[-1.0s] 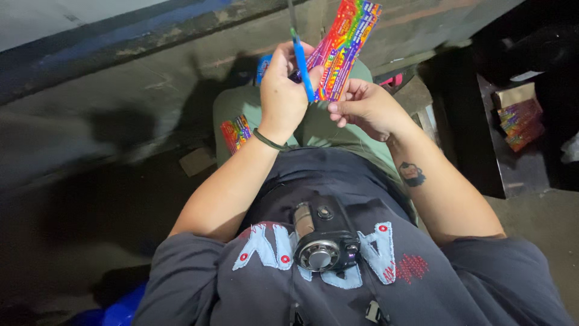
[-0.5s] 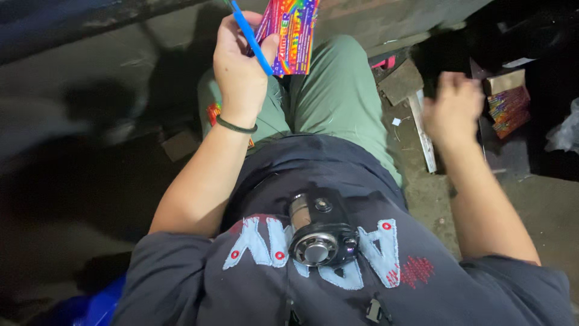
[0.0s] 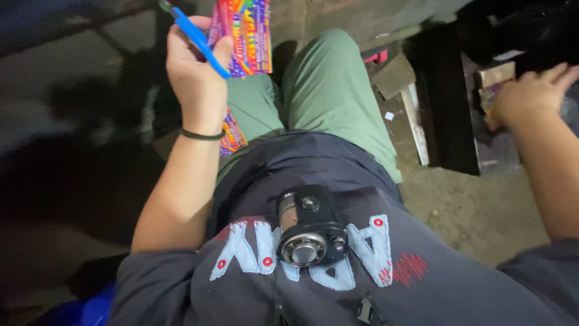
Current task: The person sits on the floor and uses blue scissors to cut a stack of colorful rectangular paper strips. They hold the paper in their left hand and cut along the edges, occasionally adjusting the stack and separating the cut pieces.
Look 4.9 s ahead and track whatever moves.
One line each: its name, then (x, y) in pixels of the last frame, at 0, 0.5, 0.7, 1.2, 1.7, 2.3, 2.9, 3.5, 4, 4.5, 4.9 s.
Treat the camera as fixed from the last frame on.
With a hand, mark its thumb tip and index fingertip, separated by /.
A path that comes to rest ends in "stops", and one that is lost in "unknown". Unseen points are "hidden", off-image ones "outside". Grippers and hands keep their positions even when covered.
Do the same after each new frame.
blue-handled scissors: (192, 33) (188, 42) (194, 43) (320, 59) (162, 116) (190, 121) (191, 121) (162, 124) (213, 88) (248, 89) (250, 120)
stack of colorful paper strips: (242, 34) (258, 39) (258, 37) (326, 90) (324, 111) (304, 122) stops
stack of colorful paper strips: (232, 134) (232, 134) (232, 134) (232, 134) (232, 134) (225, 128) (225, 125) (210, 140) (205, 152) (196, 173) hidden
single colorful paper strip: hidden hidden hidden hidden hidden hidden hidden (226, 85) (267, 106) (337, 118) (334, 127)
left hand: (232, 38)/(213, 24) (223, 44)/(207, 33) (226, 41)/(204, 29) (338, 92)/(326, 72) (194, 129)/(171, 121) (213, 139)/(187, 127) (216, 136)/(187, 124) (192, 130)/(165, 125) (234, 119)/(213, 93) (239, 149)/(230, 113) (202, 165)/(205, 151)
right hand: (492, 113)/(507, 85) (453, 141)/(454, 128) (401, 179)/(390, 157) (353, 68)/(361, 33) (366, 78)/(388, 35) (231, 133)/(246, 116) (234, 122)/(246, 115) (234, 95)/(237, 93) (304, 64)/(313, 33) (329, 116)/(310, 97) (327, 126)/(311, 105)

